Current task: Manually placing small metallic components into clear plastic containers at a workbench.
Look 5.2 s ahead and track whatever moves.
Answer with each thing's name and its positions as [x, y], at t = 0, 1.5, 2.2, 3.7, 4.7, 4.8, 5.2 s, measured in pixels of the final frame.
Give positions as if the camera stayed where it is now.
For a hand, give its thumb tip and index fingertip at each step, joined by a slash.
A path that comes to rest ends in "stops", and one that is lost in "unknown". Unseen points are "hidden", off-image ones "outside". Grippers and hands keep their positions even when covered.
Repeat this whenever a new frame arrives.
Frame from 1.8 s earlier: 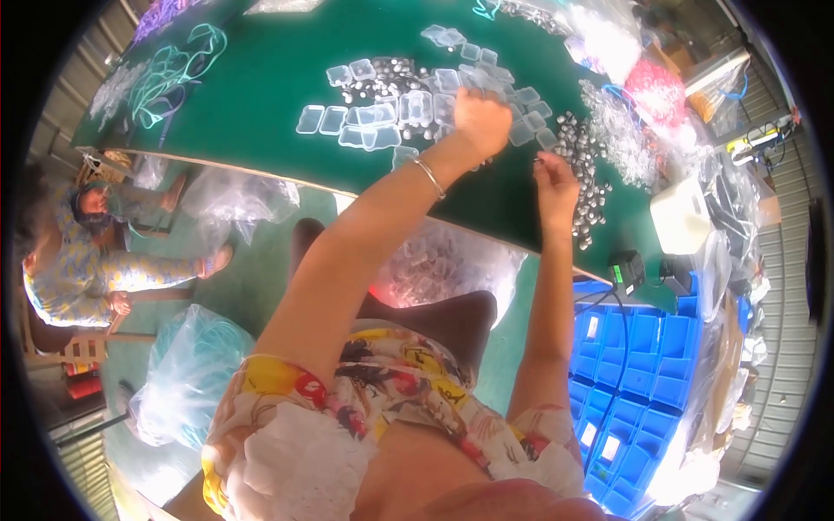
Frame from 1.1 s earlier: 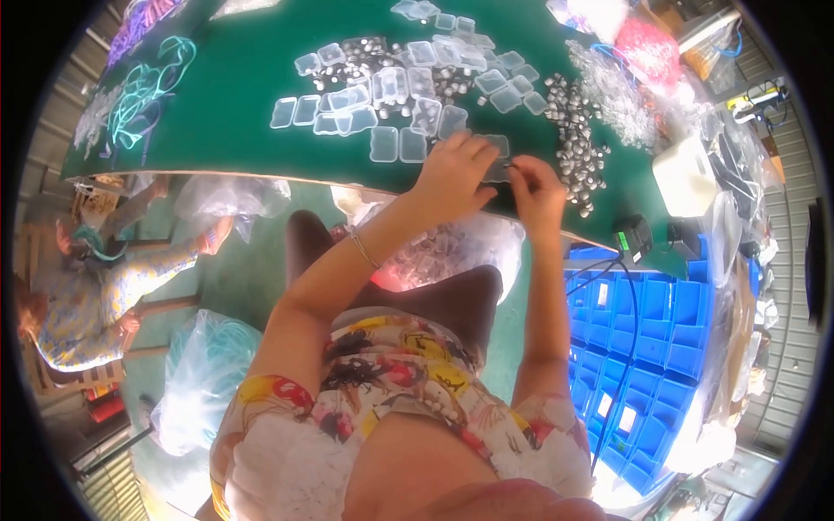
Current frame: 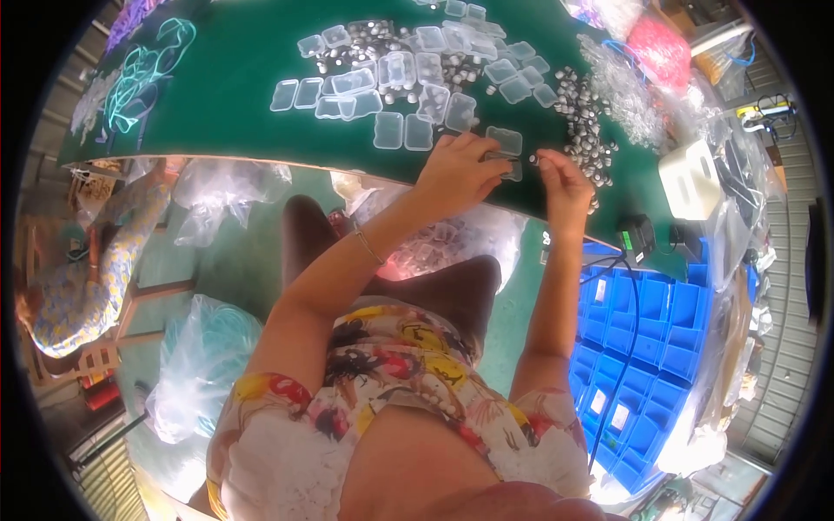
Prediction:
clear plastic hinged container: [508, 81] [508, 81] [508, 81] [508, 81] [516, 160] [515, 162] [520, 169]
small metallic component: [533, 159] [509, 165] hidden hidden hidden hidden hidden
left hand: [493, 182]/[508, 167] [495, 182]/[506, 153] [500, 170]/[503, 150] [503, 98]/[503, 94] [502, 187]/[507, 154] [504, 186]/[508, 145] [505, 188]/[523, 150]
right hand: [540, 160]/[540, 150] [534, 144]/[535, 136] [511, 173]/[515, 154] [561, 106]/[564, 98] [526, 154]/[530, 138] [528, 160]/[533, 143] [531, 178]/[534, 169]

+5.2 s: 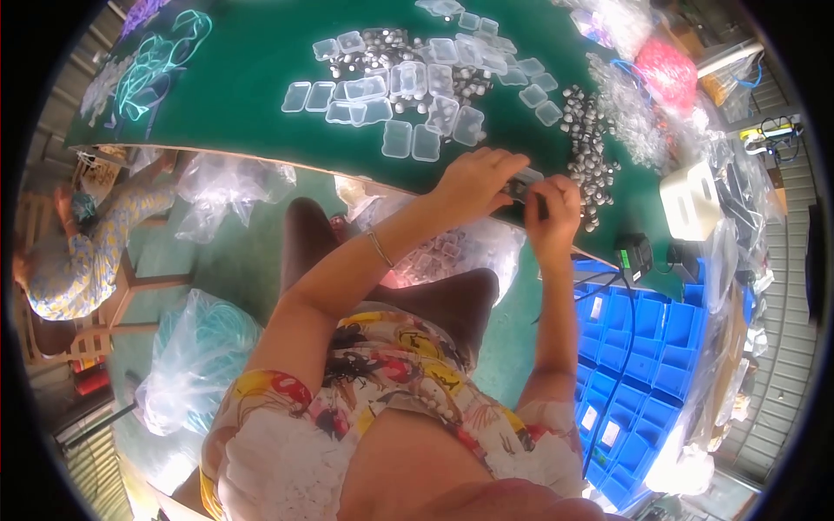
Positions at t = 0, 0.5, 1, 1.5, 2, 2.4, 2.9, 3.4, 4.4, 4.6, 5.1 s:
clear plastic hinged container: [455, 120] [455, 120] [455, 120] [455, 120] [506, 123] [525, 168] [525, 168] [526, 161] [487, 192] hidden hidden
clear plastic hinged container: [412, 141] [412, 141] [412, 141] [412, 141] [412, 141] [412, 141] [412, 141] [412, 141] [412, 141] [412, 141] [446, 128]
left hand: [506, 201]/[526, 164] [505, 202]/[520, 181] [509, 196]/[521, 169] [475, 217]/[475, 201] [471, 206]/[473, 197] [475, 152]/[479, 144] [472, 162]/[477, 153] [514, 179]/[518, 172] [482, 195]/[475, 188] [460, 220]/[455, 214] [436, 202]/[439, 187]
right hand: [533, 193]/[536, 184] [526, 195]/[527, 185] [521, 199]/[534, 164] [500, 161]/[496, 149] [527, 133]/[534, 121] [552, 173]/[559, 167] [571, 126]/[575, 122] [536, 177]/[534, 174] [490, 199]/[492, 182] [470, 193]/[466, 178] [471, 162]/[468, 153]

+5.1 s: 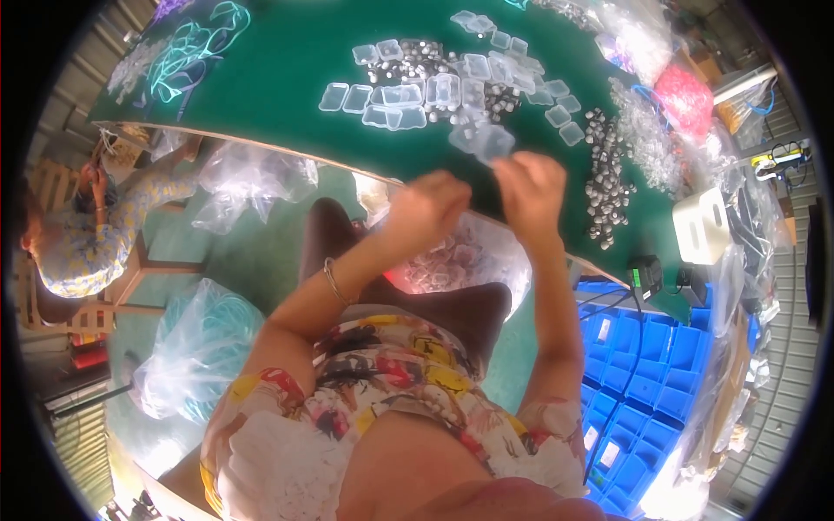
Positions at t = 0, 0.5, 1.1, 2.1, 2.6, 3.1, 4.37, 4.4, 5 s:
clear plastic hinged container: [481, 139] [531, 181] [532, 187] [532, 189] [509, 204] hidden hidden hidden hidden
clear plastic hinged container: [461, 92] [461, 92] [461, 92] [461, 92] [461, 92] [506, 84] [535, 170] stops
left hand: [463, 210]/[468, 196] [477, 162]/[476, 149] [492, 173]/[496, 163] [517, 202]/[525, 172] [498, 212]/[487, 203] [481, 216]/[482, 201] [521, 178]/[523, 169] [522, 180]/[523, 169] [520, 199]/[533, 184]
right hand: [500, 175]/[498, 166] [520, 198]/[528, 196] [575, 189]/[578, 177] [536, 200]/[546, 180] [507, 181]/[507, 167] [514, 109]/[521, 98] [535, 189]/[539, 177] [534, 189]/[538, 177] [549, 190]/[547, 185]

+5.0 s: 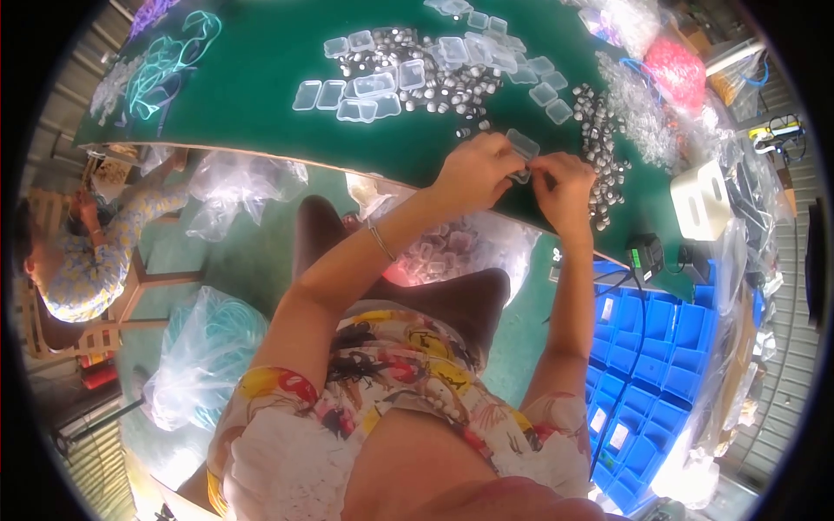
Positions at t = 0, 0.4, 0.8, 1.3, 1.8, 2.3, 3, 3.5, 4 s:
clear plastic hinged container: [551, 102] [551, 102] [551, 102] [551, 102] [551, 102] [547, 105] [514, 156] [518, 152] [520, 158]
left hand: [507, 183]/[519, 166] [510, 182]/[522, 175] [507, 181]/[524, 172] [505, 178]/[513, 142] [512, 169]/[508, 151] [479, 255]/[476, 244] [471, 141]/[478, 136] [499, 160]/[506, 158] [500, 176]/[511, 158]
right hand: [538, 171]/[535, 166] [536, 174]/[532, 168] [535, 172]/[530, 167] [539, 154]/[544, 142] [524, 174]/[528, 155] [552, 123]/[552, 112] [570, 166]/[574, 161] [520, 165]/[524, 161] [543, 150]/[549, 146]

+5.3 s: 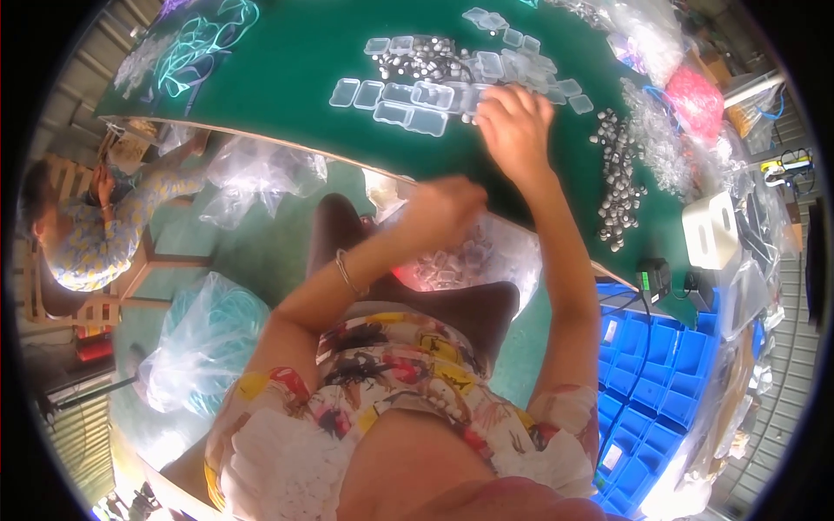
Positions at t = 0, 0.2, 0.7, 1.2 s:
clear plastic hinged container: [469, 99] [521, 129] [540, 179] [545, 183]
clear plastic hinged container: [430, 108] [447, 118] [438, 129] [438, 129]
left hand: [477, 210]/[478, 199] [458, 151]/[458, 141] [509, 141]/[509, 135] [531, 163]/[533, 154]
right hand: [478, 120]/[481, 114] [527, 157]/[532, 150] [554, 182]/[562, 178] [589, 139]/[593, 136]

